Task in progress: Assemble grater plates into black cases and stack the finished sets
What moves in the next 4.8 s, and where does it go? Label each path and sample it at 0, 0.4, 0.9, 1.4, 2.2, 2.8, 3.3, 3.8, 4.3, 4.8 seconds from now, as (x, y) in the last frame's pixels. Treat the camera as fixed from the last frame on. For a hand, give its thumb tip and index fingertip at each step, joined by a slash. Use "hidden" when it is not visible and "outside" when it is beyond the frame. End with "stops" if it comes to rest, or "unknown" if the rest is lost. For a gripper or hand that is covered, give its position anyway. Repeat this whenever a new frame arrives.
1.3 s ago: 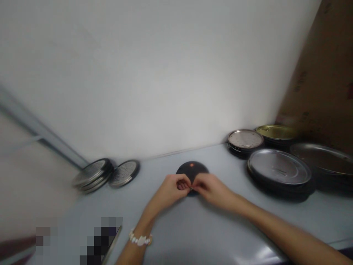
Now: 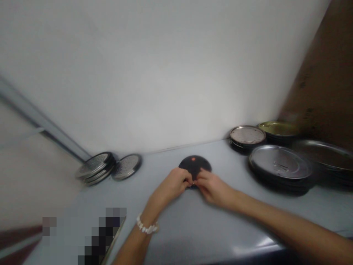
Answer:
black case with assembled grater plates: (195, 170) (195, 169) (195, 169) (198, 163) hidden hidden (126, 161) stops
round black case: hidden hidden hidden hidden hidden hidden hidden (278, 175) (274, 176) (256, 177)
solid silver metal plate: (281, 162) (281, 162) (281, 162) (281, 162) (281, 162) (281, 162) (281, 162) (281, 162) (277, 161) (257, 162)
left hand: (190, 182)/(195, 187) (194, 181)/(198, 185) (201, 193)/(202, 177) (196, 178)/(200, 169) unknown
right hand: (201, 185)/(192, 189) (203, 183)/(199, 188) (203, 178)/(198, 182) (208, 184)/(198, 183) (206, 182)/(201, 186) (206, 186)/(201, 190) (206, 183)/(204, 187) (203, 192)/(195, 188) (203, 197)/(197, 195) (204, 197)/(202, 196)

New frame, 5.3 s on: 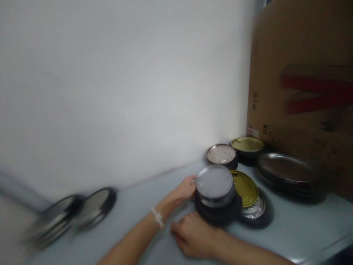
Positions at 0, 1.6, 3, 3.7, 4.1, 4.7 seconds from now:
round black case: (219, 205) (167, 206) (174, 190) stops
solid silver metal plate: (214, 182) hidden (163, 238) (180, 248) (177, 242) (177, 239)
rimmed perforated grater plate: hidden (167, 209) (170, 190) stops
small clear plastic packet: hidden hidden (152, 227) (167, 232) hidden hidden
right hand: (179, 240)/(178, 238) (178, 213)/(177, 212) (193, 199)/(184, 188) (185, 221)/(179, 224) (186, 216)/(177, 219) (189, 215)/(179, 217)

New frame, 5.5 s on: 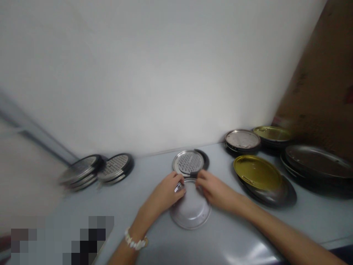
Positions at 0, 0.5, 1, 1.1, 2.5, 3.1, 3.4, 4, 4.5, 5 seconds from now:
small clear plastic packet: (179, 188) hidden hidden hidden hidden hidden (172, 193) (178, 194) (171, 183) hidden
left hand: (182, 189)/(185, 186) (179, 187)/(184, 185) (178, 186)/(183, 184) (178, 185)/(182, 185) (178, 185)/(180, 186) (176, 188)/(179, 191) (167, 183)/(168, 185) (171, 197)/(173, 199) (167, 188)/(167, 189) (179, 174)/(186, 169)
right hand: (205, 188)/(196, 191) (204, 188)/(196, 191) (204, 188)/(196, 191) (203, 188)/(197, 192) (202, 188)/(197, 192) (203, 188)/(197, 193) (202, 188)/(198, 193) (202, 188)/(197, 192) (203, 188)/(197, 192) (202, 183)/(192, 170)

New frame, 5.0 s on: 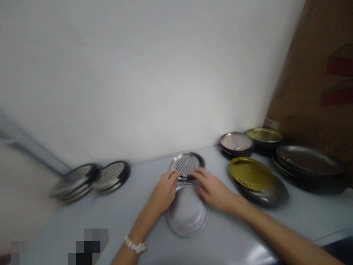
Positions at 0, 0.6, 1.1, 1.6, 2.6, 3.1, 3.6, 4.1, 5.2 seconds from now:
solid silver metal plate: (188, 210) (188, 210) (188, 210) (188, 210) (188, 210) (188, 210) (188, 210) (188, 210) (192, 215)
thin perforated grater disc: (186, 166) (186, 171) (185, 171) (184, 171) (186, 215) (190, 215) (193, 214) stops
left hand: (176, 180)/(183, 174) (179, 179)/(181, 178) (179, 178)/(181, 180) (176, 176)/(179, 178) (175, 222)/(180, 212) (184, 224)/(190, 206) (191, 226)/(195, 207) (192, 230)/(195, 208) (194, 233)/(199, 198)
right hand: (199, 187)/(189, 175) (198, 183)/(195, 180) (198, 183)/(196, 180) (206, 181)/(195, 175) (202, 181)/(196, 177) stops

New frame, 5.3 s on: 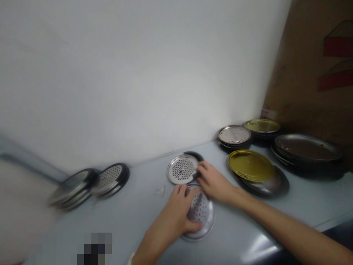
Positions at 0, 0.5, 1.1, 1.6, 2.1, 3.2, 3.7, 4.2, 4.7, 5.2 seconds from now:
round black case: (187, 168) (188, 167) (188, 167) (188, 167) (190, 165) (189, 166) (189, 166) (189, 166) (189, 166) (188, 158)
solid silver metal plate: (194, 212) (196, 212) (197, 210) (196, 213) (196, 213) (196, 213) (196, 213) (200, 213) (188, 206) (182, 178)
rimmed perforated grater plate: (183, 169) (184, 169) (184, 169) (184, 168) (181, 167) (184, 201) (194, 206) (200, 208) (189, 201) (183, 175)
left hand: (198, 230)/(201, 193) (201, 230)/(200, 194) (205, 230)/(200, 200) (187, 187)/(189, 186) (173, 181)/(176, 182) (173, 184)/(174, 190) (182, 186)/(183, 189) (187, 190)/(185, 190) (180, 176)/(180, 185) (168, 170)/(169, 177)
right hand: (200, 179)/(195, 174) (205, 191)/(205, 182) (220, 223)/(206, 194) (203, 196)/(208, 185) (200, 176)/(197, 172) (191, 200)/(206, 205) (209, 231)/(211, 226) (218, 234)/(211, 201) (205, 208)/(204, 187) (192, 156)/(191, 165)

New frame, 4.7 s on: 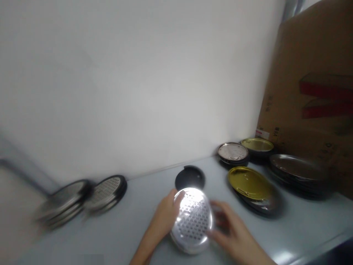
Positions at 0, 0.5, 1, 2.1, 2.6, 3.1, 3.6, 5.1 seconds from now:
round black case: (190, 180) (190, 172) (189, 184) (190, 187) (187, 193) stops
solid silver metal plate: (192, 223) (185, 193) hidden (183, 197) (186, 196) (189, 196) hidden hidden
rimmed perforated grater plate: (192, 219) (185, 190) hidden (182, 194) (185, 193) (189, 193) (188, 190) hidden
left hand: (183, 191)/(183, 201) (171, 184)/(172, 191) unknown
right hand: (210, 225)/(207, 203) (195, 170)/(194, 180) (200, 182)/(197, 177) (201, 183)/(198, 176) (200, 182)/(194, 176) (202, 181)/(197, 178) (200, 178)/(196, 180) (198, 181)/(195, 171)

